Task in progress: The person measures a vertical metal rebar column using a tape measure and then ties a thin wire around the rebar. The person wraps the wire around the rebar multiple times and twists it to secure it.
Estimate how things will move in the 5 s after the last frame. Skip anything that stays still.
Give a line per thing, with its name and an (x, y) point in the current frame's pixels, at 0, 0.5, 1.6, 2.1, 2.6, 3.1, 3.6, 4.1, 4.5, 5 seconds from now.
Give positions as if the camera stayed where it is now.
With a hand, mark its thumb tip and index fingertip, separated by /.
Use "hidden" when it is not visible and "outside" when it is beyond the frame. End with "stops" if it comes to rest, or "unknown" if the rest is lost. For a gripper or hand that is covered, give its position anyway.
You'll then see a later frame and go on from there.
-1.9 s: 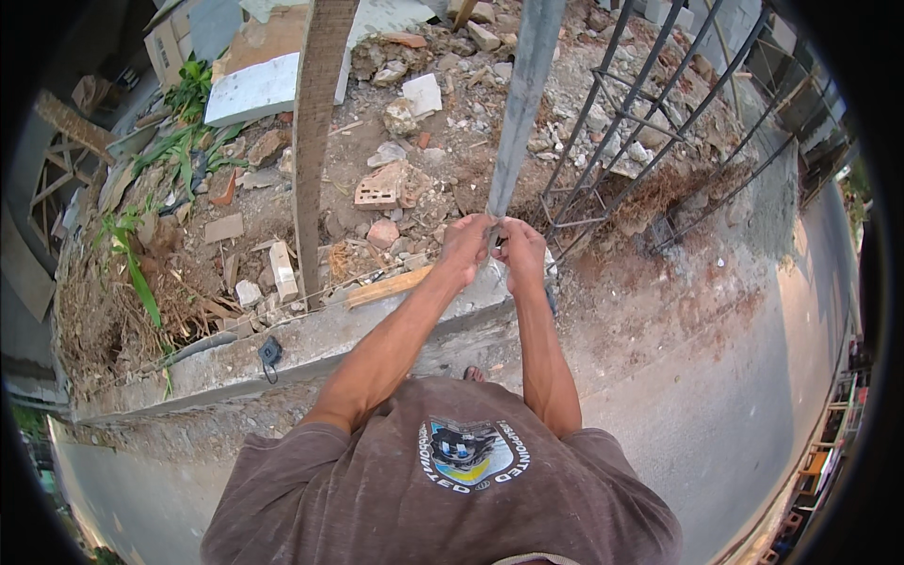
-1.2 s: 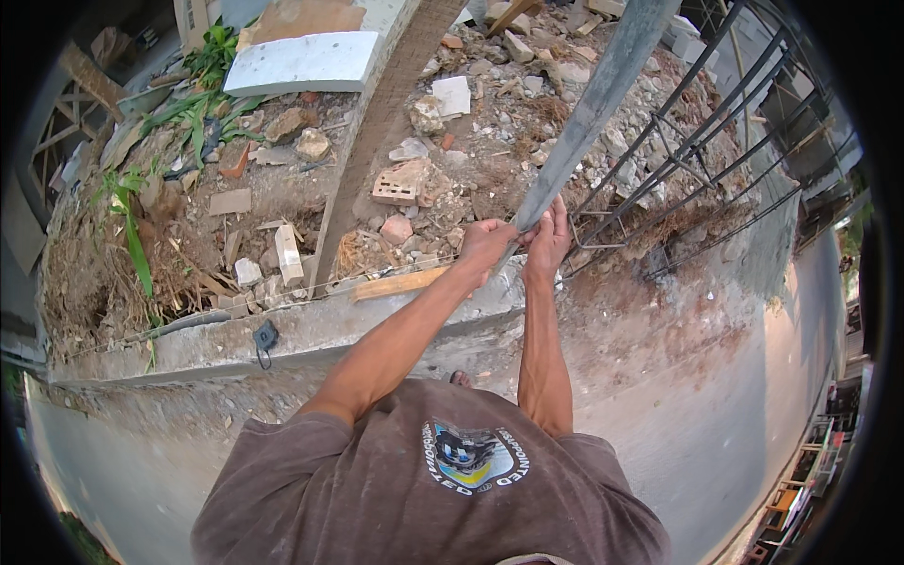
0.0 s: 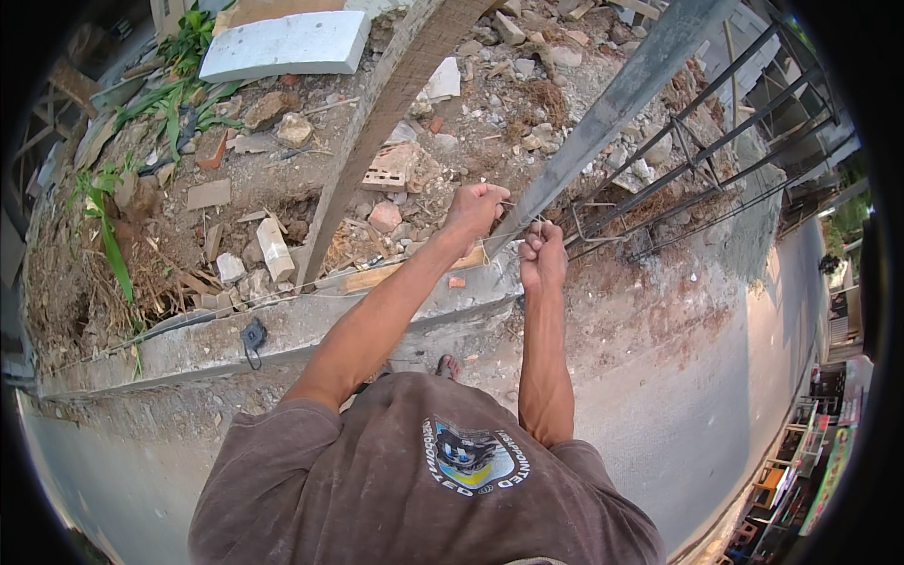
thin pale tie wire: (520, 209) (526, 200) (519, 236) (503, 216) (504, 211) (492, 210) (495, 214) (496, 213) (497, 215) (501, 219)
left hand: (502, 196)/(509, 200) (494, 167)/(504, 167) (511, 192)/(506, 207) (503, 211)/(502, 216) (495, 206)/(492, 207) (473, 238)/(470, 232) (484, 237)/(472, 231) (483, 231)/(468, 231) (491, 229)/(475, 228) (493, 234)/(479, 232)
right hand: (547, 221)/(543, 223) (554, 204)/(547, 205) (545, 236)/(548, 232) (509, 231)/(507, 227) (518, 229)/(517, 228) (518, 226)/(517, 224) (519, 223)/(517, 222) (515, 226)/(516, 225) (514, 234)/(514, 231) (511, 242)/(512, 238)

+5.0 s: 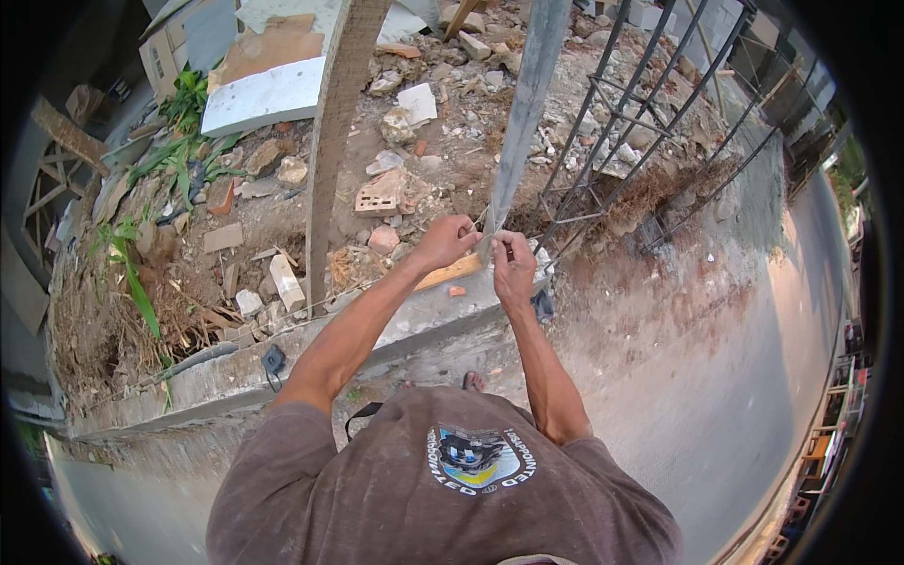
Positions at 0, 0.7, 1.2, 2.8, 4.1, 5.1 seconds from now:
thin pale tie wire: (484, 223) (486, 226) (478, 221) (483, 226) (485, 210) (481, 204)
left hand: (479, 238)/(468, 239) (481, 223)/(473, 227) (471, 214)/(477, 213) (477, 233)/(470, 241) (487, 219)/(484, 229) (487, 205)/(493, 212)
right hand: (497, 243)/(496, 239) (486, 245)/(488, 242) (494, 238)/(488, 241) (497, 236)/(494, 228) (502, 208)/(503, 207) (480, 189)/(491, 189)

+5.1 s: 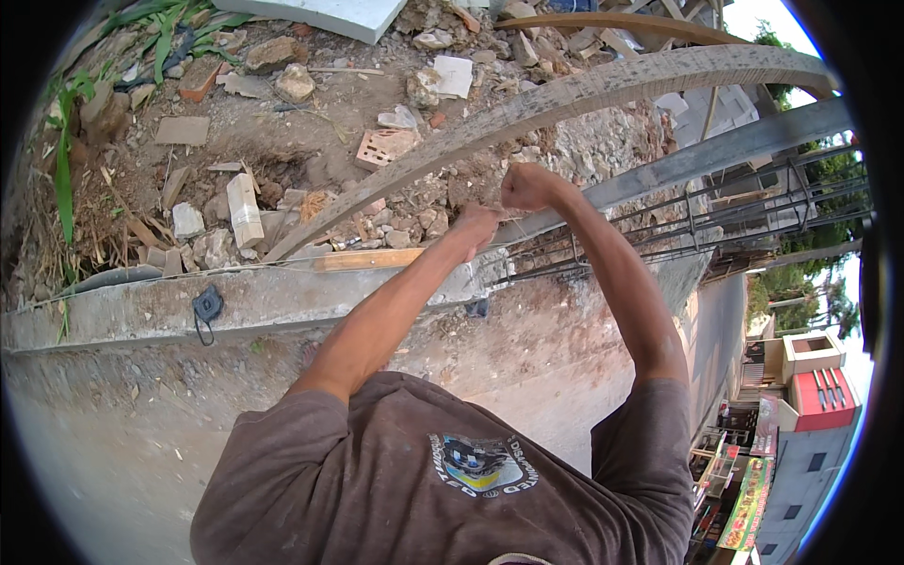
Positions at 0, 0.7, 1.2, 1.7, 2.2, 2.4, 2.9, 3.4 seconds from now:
thin pale tie wire: (500, 209) (502, 218) (497, 221) (497, 221) (505, 233) (507, 227) (502, 224) (500, 224)
right hand: (509, 197)/(515, 200) (507, 188)/(501, 187) (495, 226)/(493, 222) (487, 226)/(481, 229) (507, 243)/(504, 243) (519, 233)/(522, 232) (504, 237)/(509, 235) (497, 237)/(510, 228)

